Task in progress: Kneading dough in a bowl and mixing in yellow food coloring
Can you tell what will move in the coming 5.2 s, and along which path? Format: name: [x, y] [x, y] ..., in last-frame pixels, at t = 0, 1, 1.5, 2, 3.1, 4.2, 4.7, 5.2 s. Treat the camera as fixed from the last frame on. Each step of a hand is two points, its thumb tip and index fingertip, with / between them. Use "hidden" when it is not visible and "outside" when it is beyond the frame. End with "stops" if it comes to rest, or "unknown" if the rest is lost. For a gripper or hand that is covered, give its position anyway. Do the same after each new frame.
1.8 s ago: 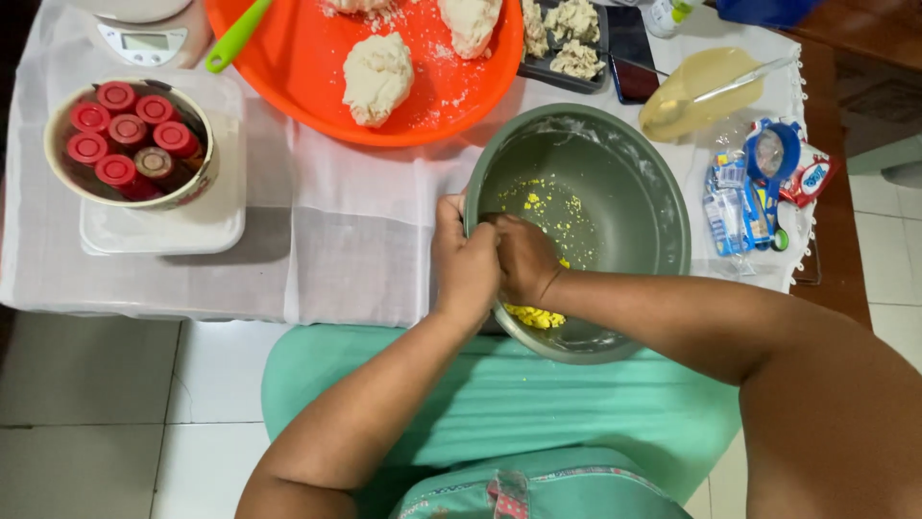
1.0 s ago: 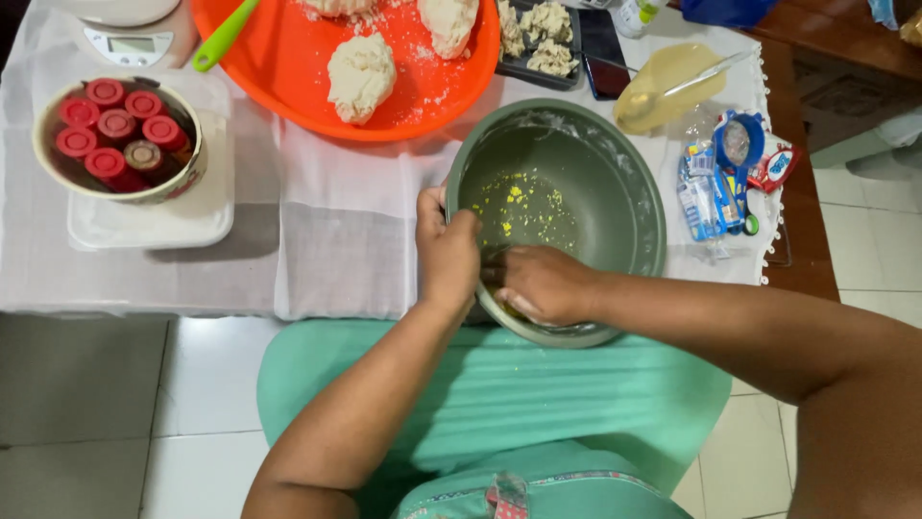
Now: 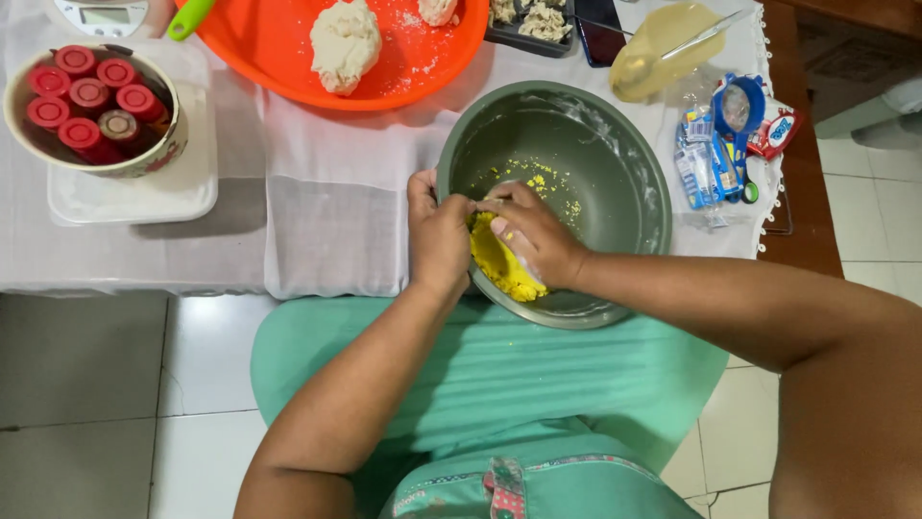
gray-green plastic mixing bowl: [553, 205] [537, 184] [528, 186] [576, 186] [589, 165] [565, 154] [540, 145] [553, 161]
yellow dough lump: [503, 259] [504, 263] [508, 278] [528, 218] [543, 208] hidden [483, 222] [499, 244]
left hand: [466, 205]/[442, 181] [451, 187]/[426, 166] [445, 199]/[423, 179] [464, 208]/[445, 193] [509, 232]/[462, 196] [477, 149]/[454, 106] [441, 141]/[423, 106] [454, 143]/[441, 115]
right hand: [496, 222]/[476, 206] [495, 263]/[483, 242] [462, 260]/[465, 251] [516, 170]/[533, 183] [559, 149]/[553, 159] [460, 220]/[467, 218] [461, 164]/[471, 182] [491, 259]/[504, 243]

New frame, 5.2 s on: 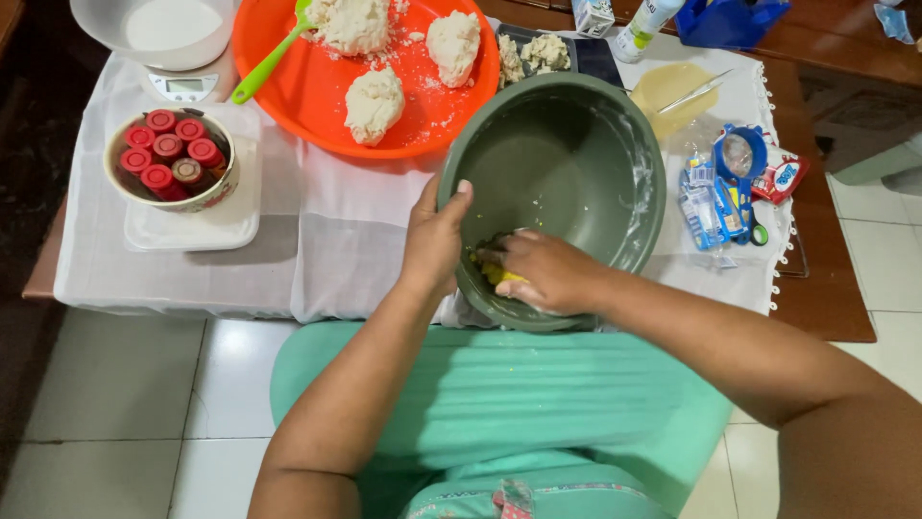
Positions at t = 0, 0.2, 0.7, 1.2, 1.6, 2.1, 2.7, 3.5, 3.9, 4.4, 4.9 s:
gray-green plastic mixing bowl: [552, 200] [550, 196] [549, 196] [536, 186] [544, 202] [542, 202] [545, 202] [529, 198] [544, 195] [549, 220] [534, 216]
yellow dough lump: [503, 274] [497, 268] [483, 256] [521, 215] [518, 257] [541, 258] [487, 270] [485, 261] [483, 256] [484, 276] [485, 298]
left hand: [463, 184]/[454, 160] [472, 186]/[452, 153] [483, 233]/[436, 181] [450, 201]/[435, 173] [454, 187]/[439, 157] [453, 186]/[442, 156] [468, 223]/[446, 189] [456, 199]/[431, 162] [457, 222]/[434, 192] [457, 201]/[452, 179] [442, 201]/[435, 179]
right hand: [494, 287]/[509, 274] [481, 273]/[487, 262] [475, 251]/[491, 247] [440, 200]/[461, 203] [505, 225]/[508, 225] [455, 284]/[471, 274] [463, 220]/[476, 235] [461, 267]/[474, 262] [473, 217]/[478, 231] [473, 263]/[469, 258] [444, 228]/[453, 242]

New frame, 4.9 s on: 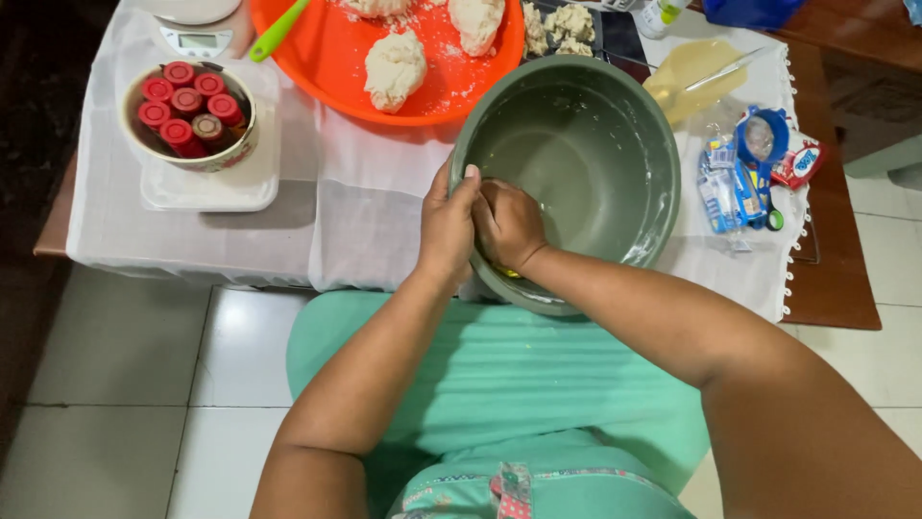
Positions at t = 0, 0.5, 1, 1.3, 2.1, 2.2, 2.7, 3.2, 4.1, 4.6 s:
gray-green plastic mixing bowl: [565, 185] [565, 184] [552, 183] [553, 184] [556, 171] [562, 177] [563, 169] [567, 165] [581, 173] [580, 180]
yellow dough lump: [506, 270] [516, 264] [523, 276] [497, 244] [564, 214] [566, 218] [536, 227] [536, 227] [516, 224] [521, 238]
left hand: [472, 166]/[463, 144] [472, 161]/[457, 139] [471, 164]/[452, 141] [462, 163]/[448, 142] [470, 171]/[450, 140] [473, 172]/[453, 141] [473, 179]/[440, 118] [480, 228]/[465, 172] [488, 192]/[464, 154] [482, 183]/[465, 148]
right hand: [470, 195]/[477, 212] [520, 259]/[509, 241] [479, 249]/[490, 241] [487, 205]/[504, 213] [486, 246]/[501, 243] [479, 241]/[490, 235] [581, 183]/[578, 167] [583, 176]/[581, 173] [530, 223]/[534, 198] [513, 222]/[511, 189]

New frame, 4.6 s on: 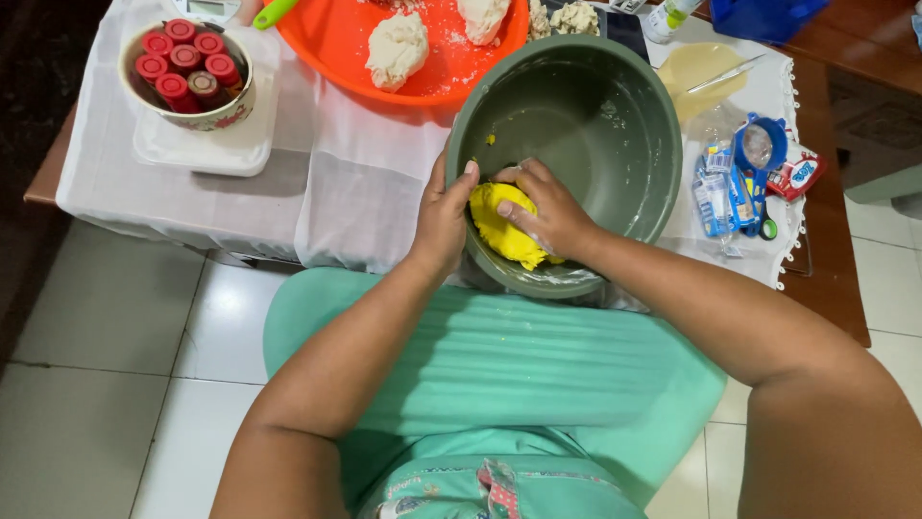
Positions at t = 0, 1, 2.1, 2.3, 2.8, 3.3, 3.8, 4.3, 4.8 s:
yellow dough lump: [506, 225] [490, 227] [505, 239] [533, 239] [488, 227] [504, 228] [496, 230] [486, 231] [503, 254]
left hand: [468, 163]/[454, 129] [466, 146]/[447, 118] [458, 150]/[443, 131] [458, 148]/[444, 126] [465, 138]/[452, 118] [477, 164]/[469, 146] [483, 147]/[471, 115] [468, 145]/[458, 120] [467, 145]/[449, 126]
right hand: [498, 207]/[498, 175] [477, 173]/[474, 191] [480, 192]/[489, 206] [499, 205]/[513, 200] [502, 250]/[515, 237] [500, 201]/[494, 183] [469, 216]/[475, 216] [464, 165]/[476, 193] [496, 245]/[503, 237]

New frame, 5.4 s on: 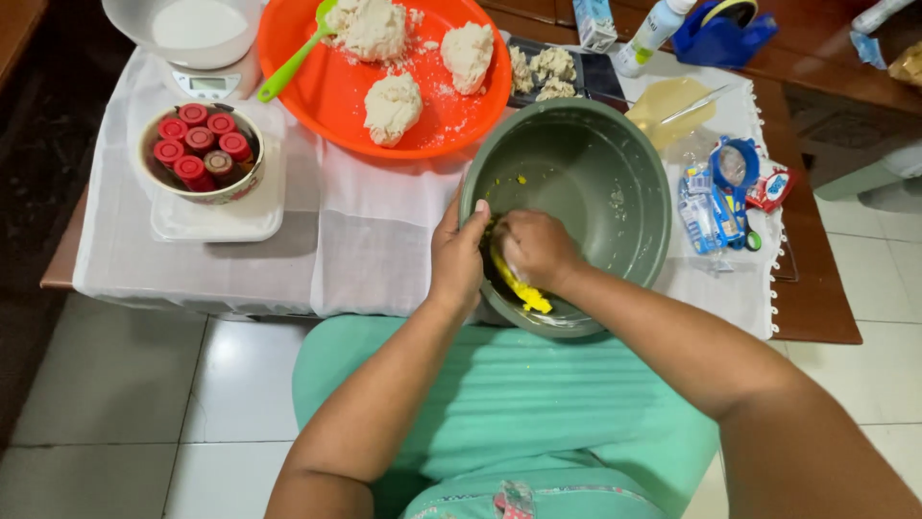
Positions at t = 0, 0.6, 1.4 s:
yellow dough lump: [517, 283] [490, 227] [526, 294]
left hand: [485, 201]/[466, 173] [494, 246]/[480, 178] [482, 231]/[489, 195]
right hand: [500, 235]/[505, 239] [484, 167]/[493, 169] [506, 276]/[490, 270]

